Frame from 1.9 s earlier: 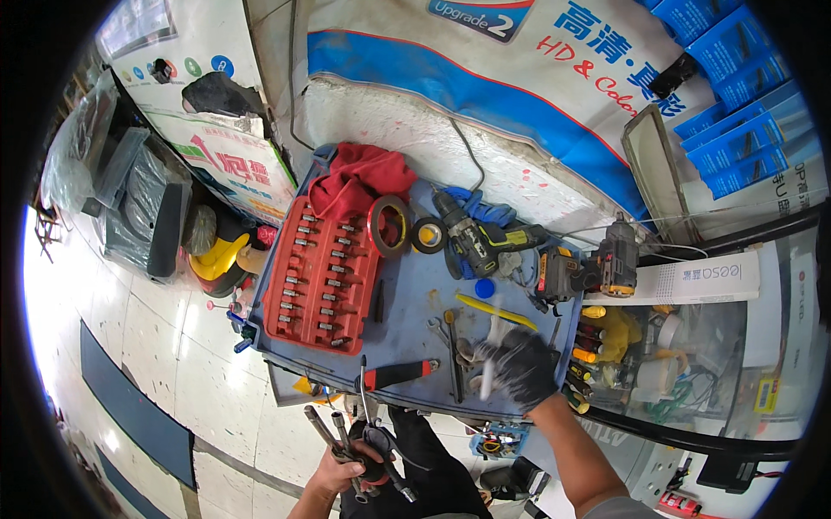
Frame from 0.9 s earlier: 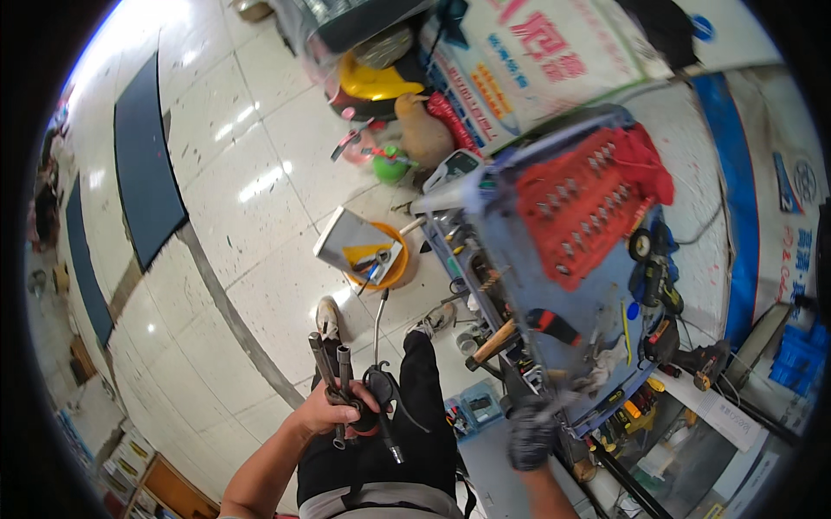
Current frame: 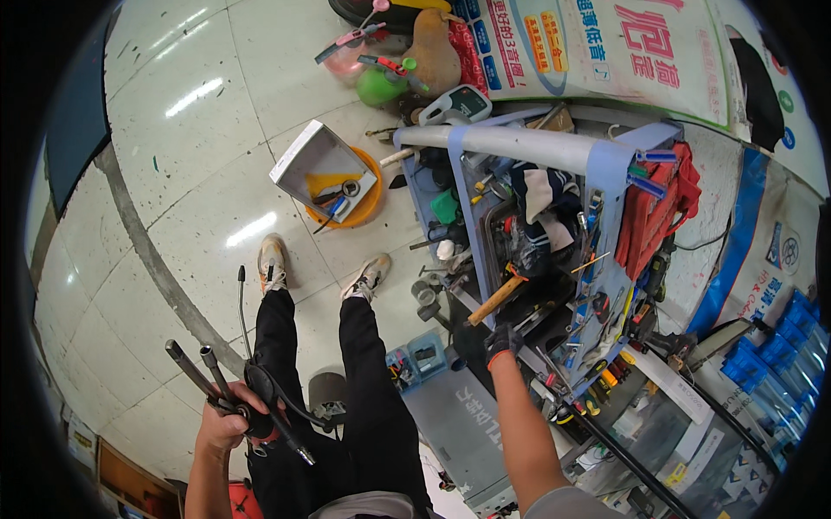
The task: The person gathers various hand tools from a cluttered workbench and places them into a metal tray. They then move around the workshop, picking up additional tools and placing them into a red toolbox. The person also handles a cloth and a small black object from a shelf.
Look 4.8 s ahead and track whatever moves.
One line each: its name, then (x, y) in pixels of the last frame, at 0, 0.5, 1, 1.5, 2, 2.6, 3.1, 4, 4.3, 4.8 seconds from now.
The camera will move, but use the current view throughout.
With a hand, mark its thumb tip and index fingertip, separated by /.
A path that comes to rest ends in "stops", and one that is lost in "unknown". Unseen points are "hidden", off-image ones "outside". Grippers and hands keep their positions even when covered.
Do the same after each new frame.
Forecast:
bunch of metal socket wrenches: (221, 393) (249, 397) (246, 368) (264, 355) (266, 361) (254, 377) (210, 374) (339, 399) (406, 413) (388, 439)
black air blow gun: (261, 384) (291, 387) (284, 357) (309, 350) (303, 354) (293, 366) (258, 373) (386, 389) (438, 397) (429, 419)
silver metal tool handle: (492, 284) (497, 302) (436, 222) (506, 204) (506, 217) (506, 231) hidden hidden hidden hidden
left hand: (241, 425)/(260, 410) (274, 428)/(287, 412) (265, 394)/(282, 383) (284, 386)/(303, 377) (286, 390)/(299, 382) (273, 408)/(286, 395) (224, 396)/(244, 386) (367, 432)/(363, 404) (425, 434)/(417, 411) (412, 465)/(407, 440)
right hand: (505, 314)/(499, 318) (476, 302)/(473, 307) (427, 227)/(423, 234) (488, 204)/(507, 196) (546, 186)/(558, 185) (494, 239)/(507, 236) (489, 214)/(491, 218) (613, 239)/(616, 235) (622, 297)/(616, 298) (509, 329)/(509, 321)

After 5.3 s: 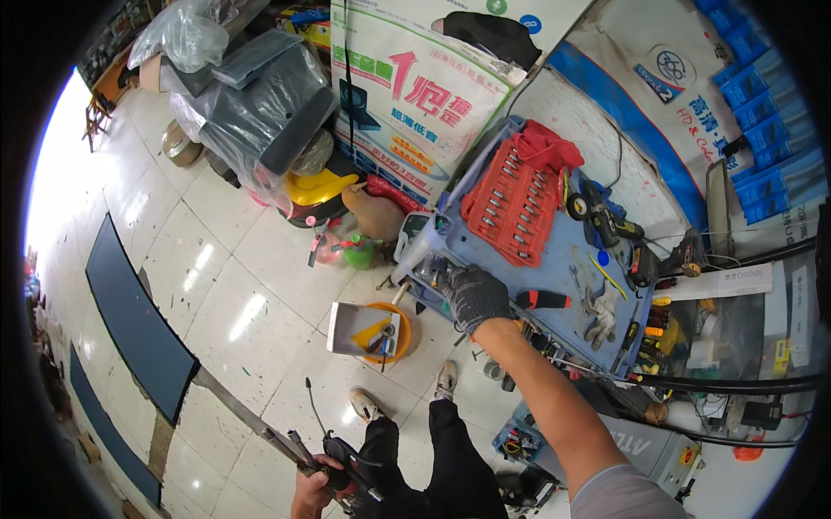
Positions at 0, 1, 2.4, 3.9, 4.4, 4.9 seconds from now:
bunch of metal socket wrenches: (306, 463) (290, 429) (449, 420) (304, 467) (301, 465) (351, 482)
black air blow gun: (338, 450) (330, 430) (480, 410) (338, 458) (337, 458) (384, 474)
silver combination wrench: hidden hidden (563, 353) (512, 310) (545, 347) (569, 375)
left hand: (323, 476)/(337, 467) (307, 450)/(322, 443) (468, 435)/(471, 430) (320, 481)/(335, 473) (313, 480)/(326, 471) (364, 495)/(371, 488)
right hand: (444, 286)/(456, 284) (430, 271)/(432, 271) (590, 353)/(587, 340) (520, 319)/(525, 317) (509, 327)/(522, 307) (579, 372)/(582, 372)

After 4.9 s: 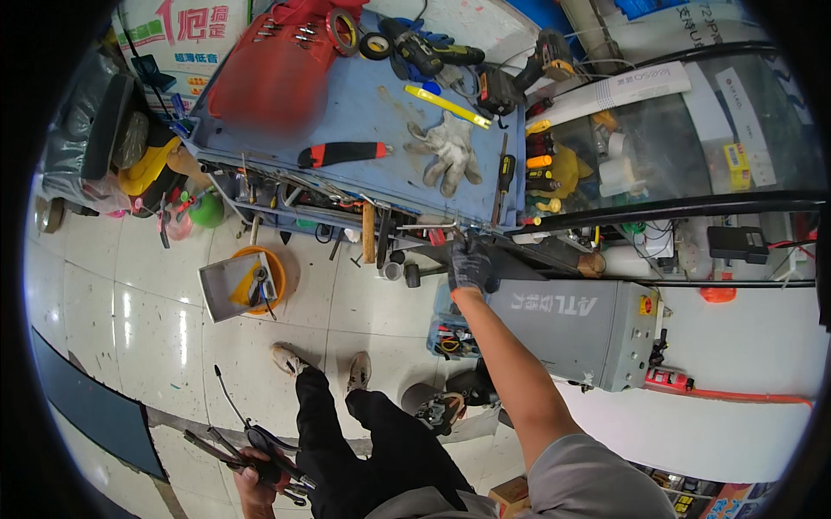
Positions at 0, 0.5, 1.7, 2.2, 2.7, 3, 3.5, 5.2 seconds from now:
bunch of metal socket wrenches: (234, 461) (299, 475) (300, 375) (322, 227) (286, 213) (232, 225) (213, 317) (170, 317)
black air blow gun: (264, 440) (331, 455) (355, 378) (378, 229) (345, 214) (330, 225) (281, 286) (239, 289)
silver combination wrench: (458, 247) (446, 270) (400, 410) hidden hidden hidden hidden hidden
black tape roll with yellow core: (374, 45) (374, 45) (374, 45) (374, 45) (374, 45) (374, 45) (390, 81) (446, 73)
left hand: (248, 472)/(263, 460) (322, 488)/(329, 472) (345, 395)/(352, 381) (358, 252)/(376, 262) (324, 244)/(352, 248) (266, 259)/(315, 250) (247, 341)/(287, 319) (195, 350)/(240, 326)
right hand: (457, 237)/(465, 237) (439, 267)/(437, 272) (372, 333)/(334, 331) (376, 192)/(337, 198) (355, 196)/(312, 201) (354, 111)/(353, 103) (389, 106)/(384, 91) (468, 132)/(469, 124)

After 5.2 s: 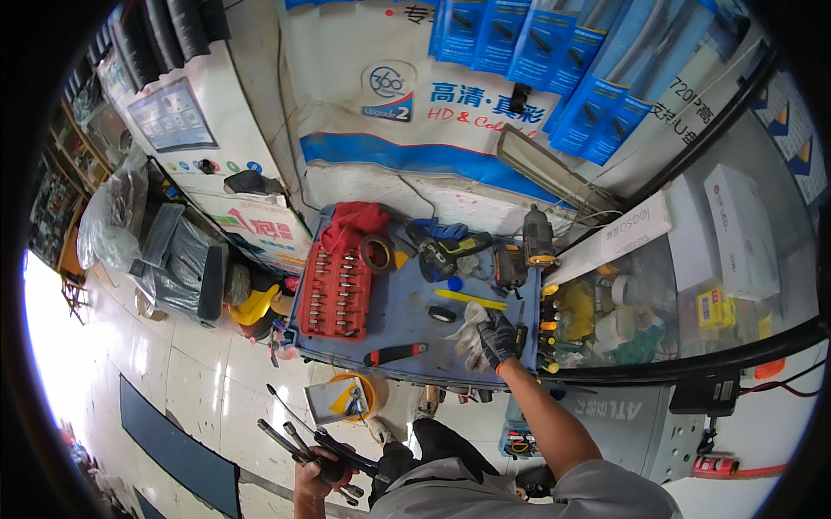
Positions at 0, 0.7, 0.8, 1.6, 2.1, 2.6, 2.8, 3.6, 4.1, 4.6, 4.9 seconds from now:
bunch of metal socket wrenches: (303, 454) (304, 476) (309, 475) (315, 468) (309, 459) (359, 455) (396, 456) outside outside hidden outside
black air blow gun: (332, 446) (333, 463) (336, 463) (342, 456) (339, 450) (387, 468) (414, 481) outside outside hidden outside
dirty white work glove: (471, 335) (432, 265) (433, 270) (437, 277) (477, 300) (501, 518) outside outside outside outside outside
blue work gloves: (441, 231) (441, 231) (441, 231) (420, 236) (502, 260) (533, 502) outside outside outside outside outside
green and black cordless drill: (441, 253) (436, 251) (438, 254) (450, 300) (450, 300) (450, 300) (450, 300) hidden hidden hidden hidden
left hand: (313, 467)/(333, 459) (318, 486)/(336, 477) (323, 485)/(339, 475) (330, 478)/(346, 469) (322, 472)/(342, 465) (356, 464)/(373, 466) (396, 470)/(401, 472) outside outside unknown
right hand: (480, 320)/(484, 309) (420, 246)/(437, 239) (414, 235)/(436, 228) (419, 259)/(424, 231) (503, 269)/(500, 265) (555, 498)/(541, 483) outside outside outside outside outside

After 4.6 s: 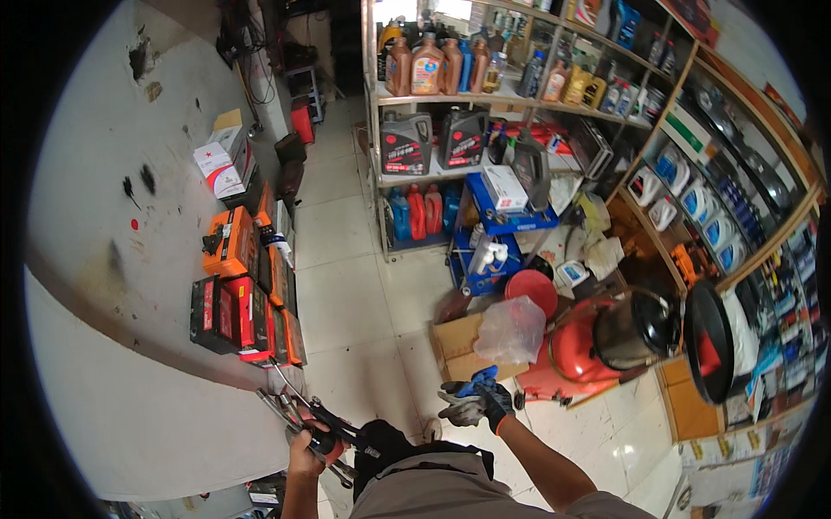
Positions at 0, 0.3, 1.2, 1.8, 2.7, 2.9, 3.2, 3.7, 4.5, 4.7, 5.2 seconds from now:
bunch of metal socket wrenches: (299, 427) (312, 323) (382, 230) (428, 220) (409, 216) (408, 216) (410, 212) (398, 205) (272, 153) (269, 145) (282, 109)
black air blow gun: (330, 422) (343, 320) (396, 231) (443, 221) (488, 191) (481, 187) (482, 188) (482, 188) hidden hidden hidden
silver combination wrench: hidden hidden hidden hidden hidden hidden hidden (415, 218) (308, 157) (304, 152) (309, 122)
dirty white work glove: (462, 410) (438, 320) (460, 222) hidden hidden hidden hidden hidden hidden hidden hidden
blue work gloves: (475, 383) (452, 303) hidden hidden hidden hidden hidden hidden hidden hidden hidden
left hand: (300, 434)/(325, 430) (313, 327)/(334, 332) (389, 229)/(392, 242) (431, 224)/(434, 231) (410, 217)/(415, 226) (409, 218)/(414, 228) (411, 215)/(417, 223) (402, 203)/(410, 215) (272, 148)/(281, 146) (268, 141)/(277, 138) (280, 107)/(289, 105)
right hand: (478, 385)/(479, 385) (452, 305)/(457, 304) (437, 239)/(433, 242) (447, 217)/(443, 223) (486, 200)/(495, 190) (480, 195)/(487, 187) (464, 197)/(468, 192) (417, 209)/(411, 207) (309, 149)/(304, 154) (302, 145)/(298, 151) (308, 117)/(303, 121)

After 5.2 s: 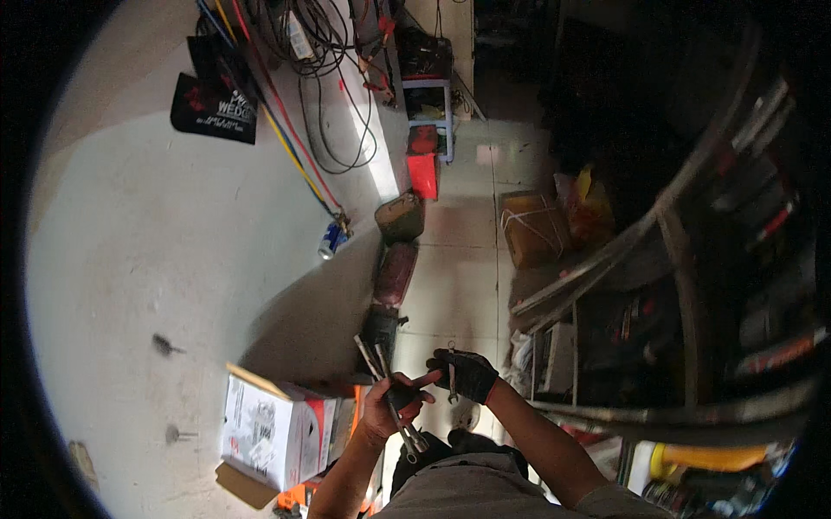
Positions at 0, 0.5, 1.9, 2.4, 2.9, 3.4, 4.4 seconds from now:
bunch of metal socket wrenches: (390, 397) (402, 219) (424, 61) (439, 61) (444, 60) stops
silver combination wrench: (452, 374) (471, 224) (423, 48) (412, 57) (401, 66) (406, 73) (414, 87)
left hand: (381, 377)/(408, 381) (395, 211)/(415, 210) (427, 58)/(433, 63) (438, 61)/(439, 63) (443, 58)/(446, 62) stops
right hand: (451, 354)/(437, 354) (474, 217)/(463, 213) (427, 45)/(426, 46) (394, 58)/(395, 59) (397, 62)/(398, 63) (392, 63)/(391, 65) (408, 81)/(411, 79)

